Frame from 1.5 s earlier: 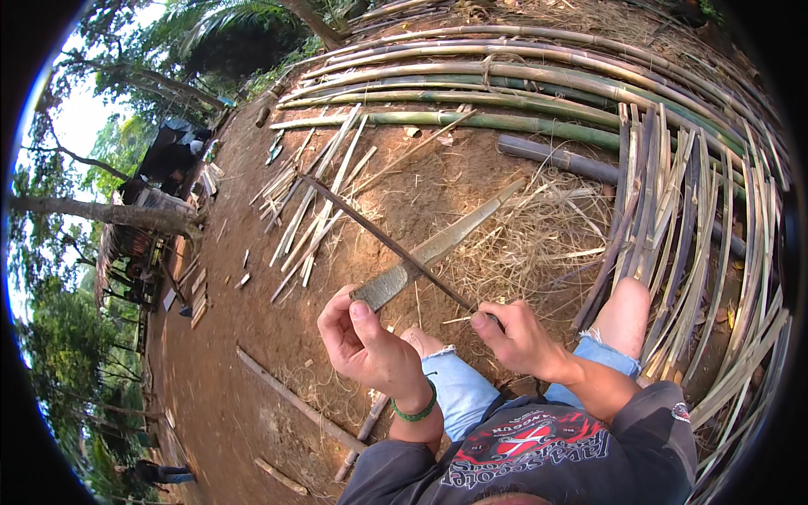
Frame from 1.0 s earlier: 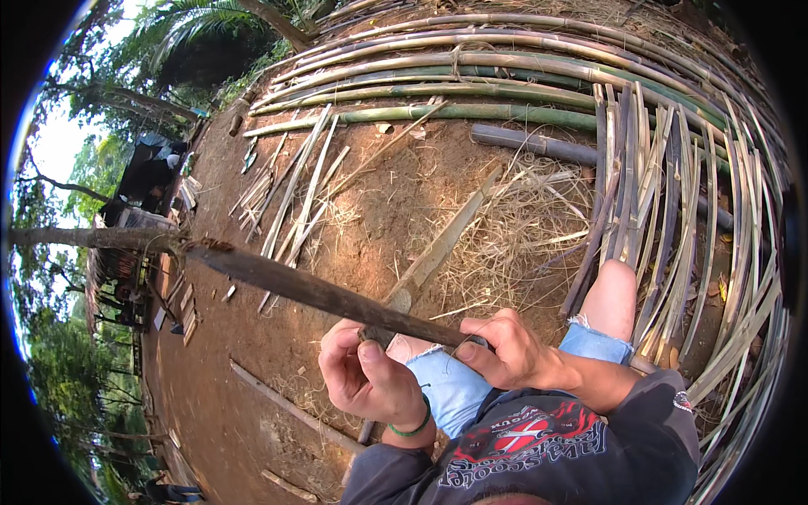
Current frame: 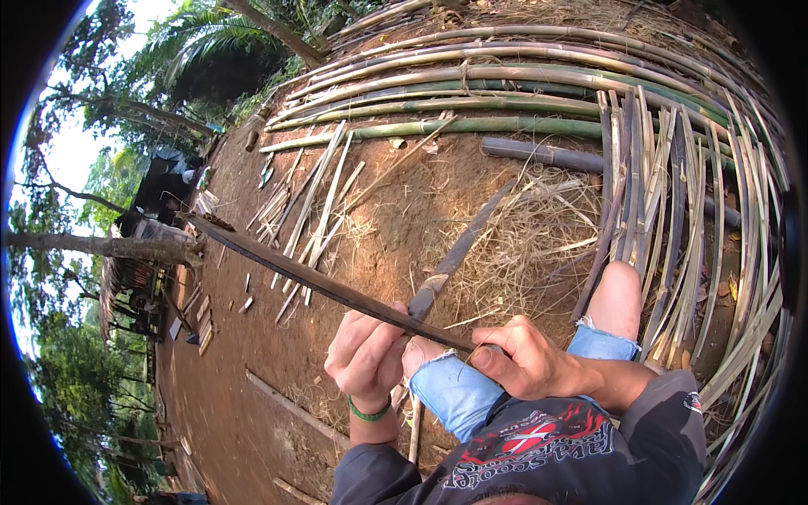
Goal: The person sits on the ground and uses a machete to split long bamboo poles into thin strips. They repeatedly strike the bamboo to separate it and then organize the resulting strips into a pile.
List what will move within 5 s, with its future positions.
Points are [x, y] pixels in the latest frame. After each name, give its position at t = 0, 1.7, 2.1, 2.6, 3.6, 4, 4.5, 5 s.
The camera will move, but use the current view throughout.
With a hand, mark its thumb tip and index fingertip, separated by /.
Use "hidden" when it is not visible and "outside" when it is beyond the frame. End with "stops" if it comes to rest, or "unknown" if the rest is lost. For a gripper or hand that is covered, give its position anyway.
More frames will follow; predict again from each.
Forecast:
machete with dark blade: [360, 300] [376, 304] [376, 336] [378, 332] [399, 329] [392, 328] [411, 278] [426, 261]
flat bamboo strip, dark on one side: [457, 252] [459, 261] [469, 252] [468, 253] [474, 245] [472, 241] [468, 237] [473, 240]
left hand: [402, 327]/[395, 316] [424, 318]/[411, 321] [429, 315]/[418, 314] [434, 322]/[415, 310] [430, 306]/[423, 312] [431, 307]/[420, 302] [431, 311]/[416, 310] [417, 328]/[404, 329]
right hand: [469, 360]/[486, 362] [488, 367]/[505, 362] [490, 369]/[511, 360] [491, 377]/[526, 356] [507, 371]/[554, 352] [505, 369]/[556, 351] [510, 333]/[538, 334] [508, 302]/[527, 320]

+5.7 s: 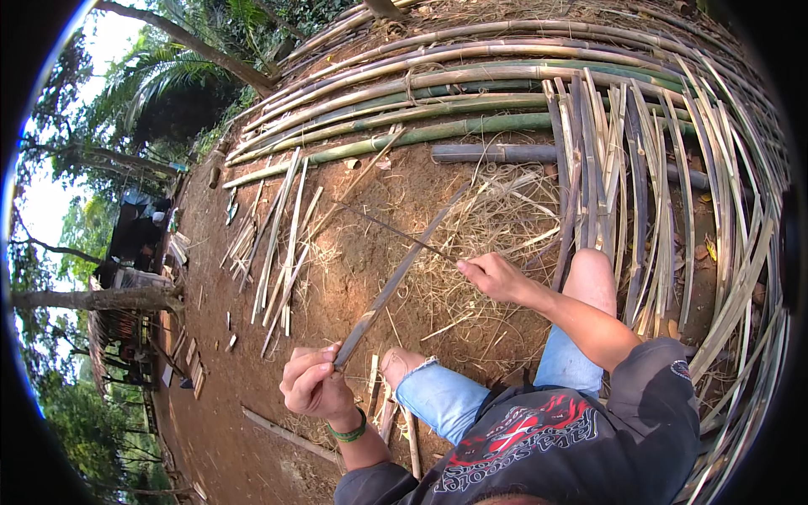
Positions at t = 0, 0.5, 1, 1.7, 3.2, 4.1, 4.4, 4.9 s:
machete with dark blade: [414, 240] [449, 232] [440, 260] [332, 325] [376, 289] [435, 226] [471, 207] [353, 349]
flat bamboo strip, dark on one side: [407, 263] [400, 287] [390, 305] [363, 294] [373, 280] [393, 261] [399, 255] [363, 309]
left hand: [342, 365]/[328, 360] [363, 389]/[353, 378] [367, 397]/[357, 387] [321, 365]/[319, 363] [293, 376]/[311, 358] unknown
right hand: [463, 258]/[488, 279] [483, 261]/[496, 285] [484, 291]/[491, 312] [408, 355]/[419, 348] [429, 320]/[449, 331] [460, 262]/[476, 282] [471, 245]/[486, 267] [426, 352]/[447, 355]

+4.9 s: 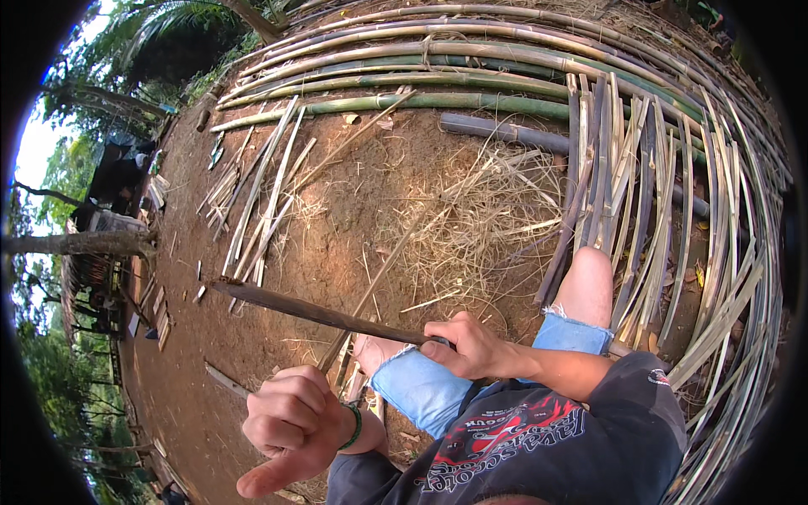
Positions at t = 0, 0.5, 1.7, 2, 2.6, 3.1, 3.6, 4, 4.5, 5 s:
machete with dark blade: [341, 321] [423, 246] [443, 225] [422, 259] [430, 232] [396, 247] [415, 225] [435, 229] [448, 246] [431, 233]
flat bamboo strip, dark on one side: [376, 278] [386, 274] [372, 271] [364, 277] [357, 271] [294, 247] [274, 216] [281, 207] [292, 200] [297, 186]
left hand: [239, 498]/[291, 437] [257, 492]/[314, 440] [243, 424]/[278, 422] [235, 420]/[272, 422] [220, 408]/[261, 405] [85, 282]/[142, 278] [110, 183]/[140, 203] [133, 191]/[167, 212] [116, 110]/[151, 126] [115, 110]/[150, 113]
right hand: [426, 333]/[444, 338] [457, 273]/[473, 295] [454, 261]/[470, 283] [444, 282]/[461, 297] [447, 254]/[460, 278] [426, 279]/[439, 310] [439, 251]/[449, 278] [452, 250]/[459, 273] [467, 255]/[476, 277] [433, 260]/[438, 286]

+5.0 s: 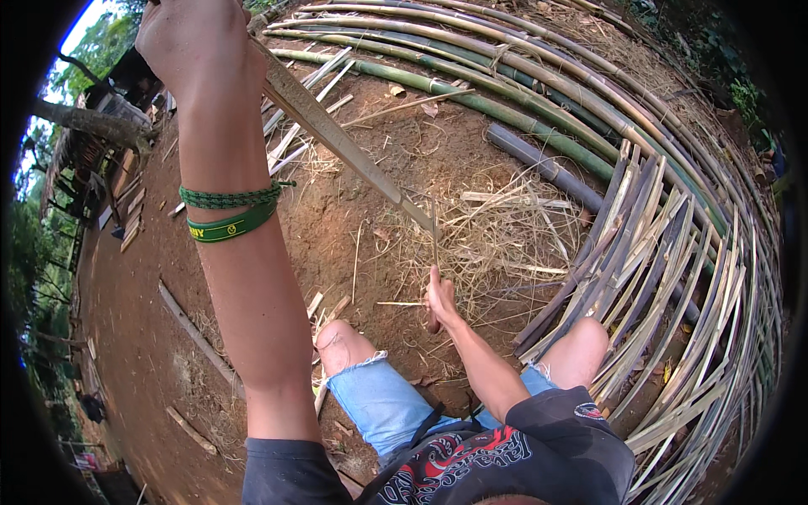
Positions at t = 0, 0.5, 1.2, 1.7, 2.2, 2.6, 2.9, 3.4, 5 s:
machete with dark blade: [434, 240] [406, 234] [409, 235] [440, 253] [405, 236] [363, 234] [431, 250] [426, 247] [433, 253]
flat bamboo strip, dark on one side: [343, 146] [326, 152] [327, 180] [342, 182] [342, 173] [342, 171] [343, 177] [354, 164] [332, 170]
left hand: outside outside/[174, 11] [103, 24]/[152, 46] [88, 52]/[119, 96] [108, 30]/[132, 77] [98, 24]/[151, 45] [90, 39]/[145, 56] outside/[168, 18] [87, 45]/[109, 113]
right hand: [428, 268]/[423, 296] [411, 273]/[407, 299] [420, 273]/[418, 300] [447, 266]/[443, 287] [420, 263]/[423, 293] [387, 261]/[385, 308] [437, 262]/[430, 282] [426, 267]/[420, 289] [444, 269]/[439, 294]

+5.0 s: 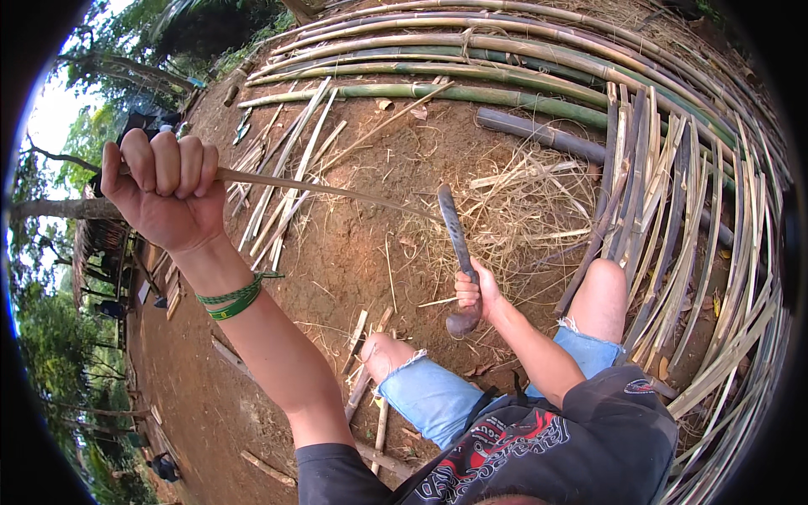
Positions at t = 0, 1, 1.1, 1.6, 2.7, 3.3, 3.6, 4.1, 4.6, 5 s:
machete with dark blade: [458, 242] [424, 237] [437, 232] [430, 232] [443, 237] [463, 247] [458, 249] [439, 239] [466, 240] [470, 249]
flat bamboo strip, dark on one side: [322, 189] [351, 177] [345, 167] [349, 158] [347, 203] [364, 209] [359, 207] [349, 215] [351, 220] [353, 222]
left hand: [106, 147]/[143, 190] [125, 99]/[158, 146] [132, 89]/[163, 128] [141, 77]/[169, 111] [121, 155]/[153, 172] [116, 168]/[148, 184] [116, 169]/[145, 192] [111, 202]/[137, 244] [110, 218]/[136, 262] [108, 219]/[135, 265]
right hand: [473, 255]/[472, 280] [441, 260]/[437, 300] [448, 254]/[443, 288] [436, 257]/[436, 292] [448, 259]/[453, 287] [468, 264]/[471, 288] [467, 265]/[472, 288] [454, 272]/[460, 299] [469, 265]/[475, 292] [475, 268]/[482, 293]

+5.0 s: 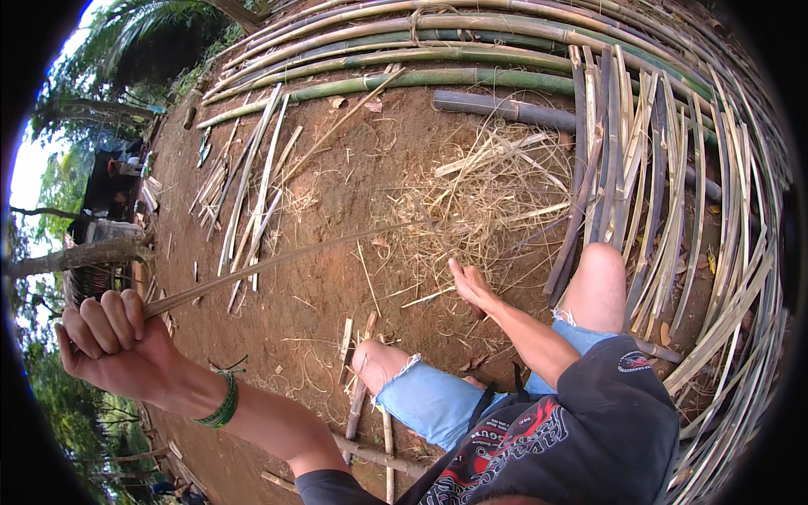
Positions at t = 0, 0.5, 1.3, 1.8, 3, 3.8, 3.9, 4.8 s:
machete with dark blade: [442, 240] [424, 243] [444, 239] [369, 238] [450, 244] [458, 243] [458, 241] [419, 227]
flat bamboo strip, dark on one side: [290, 254] [282, 254] [270, 247] [286, 229] [313, 183] [283, 183] [283, 181] [282, 175]
left hand: [57, 313]/[91, 350] [56, 287]/[89, 318] [43, 282]/[71, 251] [49, 222]/[74, 231] [76, 107]/[80, 121] [82, 123]/[104, 123] [76, 132]/[103, 125] [80, 110]/[112, 95]
right hand: [450, 260]/[461, 285] [445, 264]/[455, 286] [454, 252]/[462, 278] [398, 282]/[409, 308] [456, 261]/[460, 287] [473, 252]/[469, 273] [468, 249]/[463, 267] [438, 244]/[438, 264]

